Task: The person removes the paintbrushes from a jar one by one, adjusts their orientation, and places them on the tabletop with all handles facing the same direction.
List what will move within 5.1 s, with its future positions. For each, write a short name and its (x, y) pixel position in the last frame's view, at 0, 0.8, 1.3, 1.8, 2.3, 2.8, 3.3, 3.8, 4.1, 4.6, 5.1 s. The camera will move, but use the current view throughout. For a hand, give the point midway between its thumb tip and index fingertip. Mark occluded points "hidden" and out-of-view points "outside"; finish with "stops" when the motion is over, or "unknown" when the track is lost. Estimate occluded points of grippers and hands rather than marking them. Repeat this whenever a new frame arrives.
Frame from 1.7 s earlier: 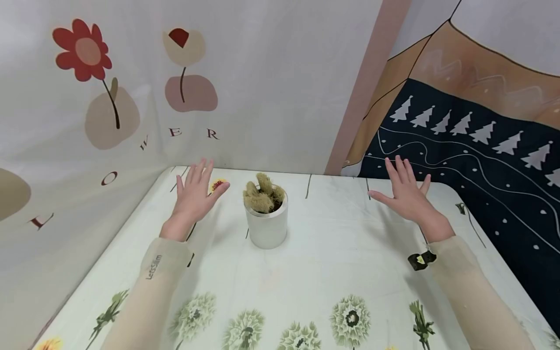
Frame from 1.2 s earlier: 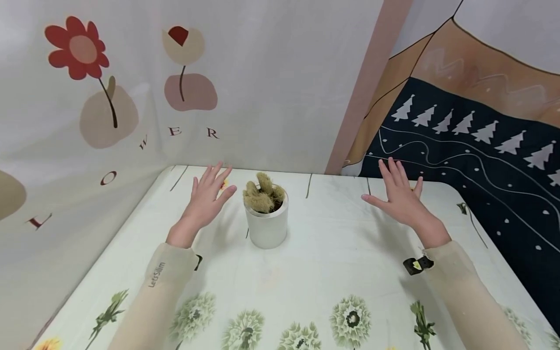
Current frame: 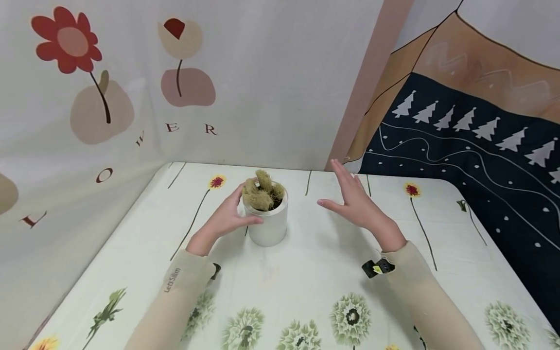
narrow orange-handled paintbrush: (277, 193) (277, 193) (277, 193) (277, 194) (278, 193) (278, 187) (281, 186) (288, 179) (299, 170) (312, 162) (319, 164)
right hand: (318, 181) (286, 183) (271, 192) (268, 195) (268, 194) (269, 187) (274, 176) (295, 156) (309, 146) (325, 135) (331, 138)

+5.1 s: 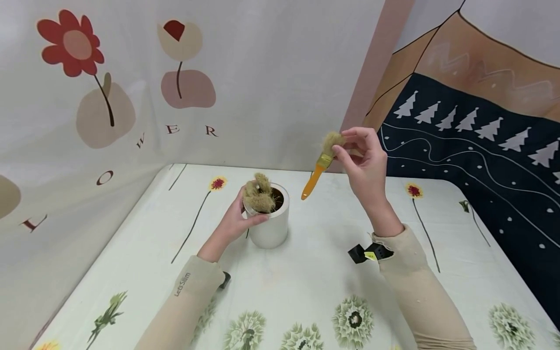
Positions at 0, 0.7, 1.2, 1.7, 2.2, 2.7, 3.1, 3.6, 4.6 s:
narrow orange-handled paintbrush: (321, 165) (323, 173) (323, 178) (322, 184) (320, 194) (318, 200) (316, 204) (316, 211) (312, 225)
right hand: (333, 139) (331, 148) (328, 153) (325, 159) (320, 167) (317, 173) (313, 177) (311, 182) (306, 200)

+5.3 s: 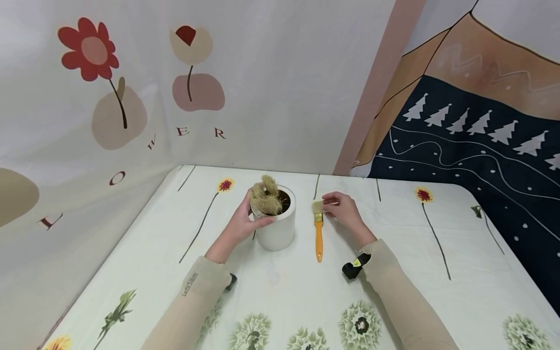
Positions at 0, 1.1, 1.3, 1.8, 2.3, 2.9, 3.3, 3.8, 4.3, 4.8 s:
right hand: (315, 202) (317, 198) (317, 197) (311, 194) (299, 195) (280, 203) (264, 209) (258, 204) (261, 199) (270, 188)

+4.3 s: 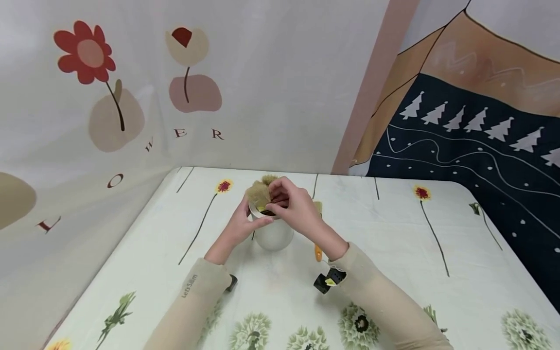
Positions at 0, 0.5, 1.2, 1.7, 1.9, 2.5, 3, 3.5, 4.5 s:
wide orange-handled paintbrush: (262, 201) (270, 198) (282, 182) (294, 174) (299, 174) (317, 175) (328, 180) (333, 186) (336, 210)
right hand: (259, 200) (267, 188) (286, 171) (299, 161) (305, 160) (324, 160) (334, 166) (337, 172) (335, 191)

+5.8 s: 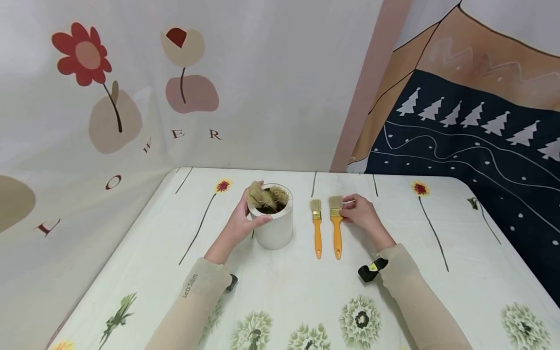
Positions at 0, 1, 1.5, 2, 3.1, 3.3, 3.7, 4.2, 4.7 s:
wide orange-handled paintbrush: (337, 224) (338, 221) (334, 210) stops
right hand: (334, 208) (335, 209) (333, 198) (315, 189) (276, 196) (275, 197) (272, 198) (274, 197) (279, 195)

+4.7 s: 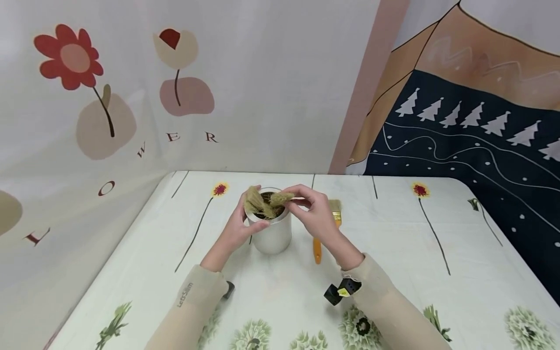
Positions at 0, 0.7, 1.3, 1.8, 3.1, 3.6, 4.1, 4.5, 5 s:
wide orange-handled paintbrush: (279, 200) (291, 192) (313, 176) (333, 175) (351, 227) stops
right hand: (276, 199) (296, 183) (326, 164) (344, 159) (348, 201) (350, 208) (352, 206) (351, 205) (349, 195)

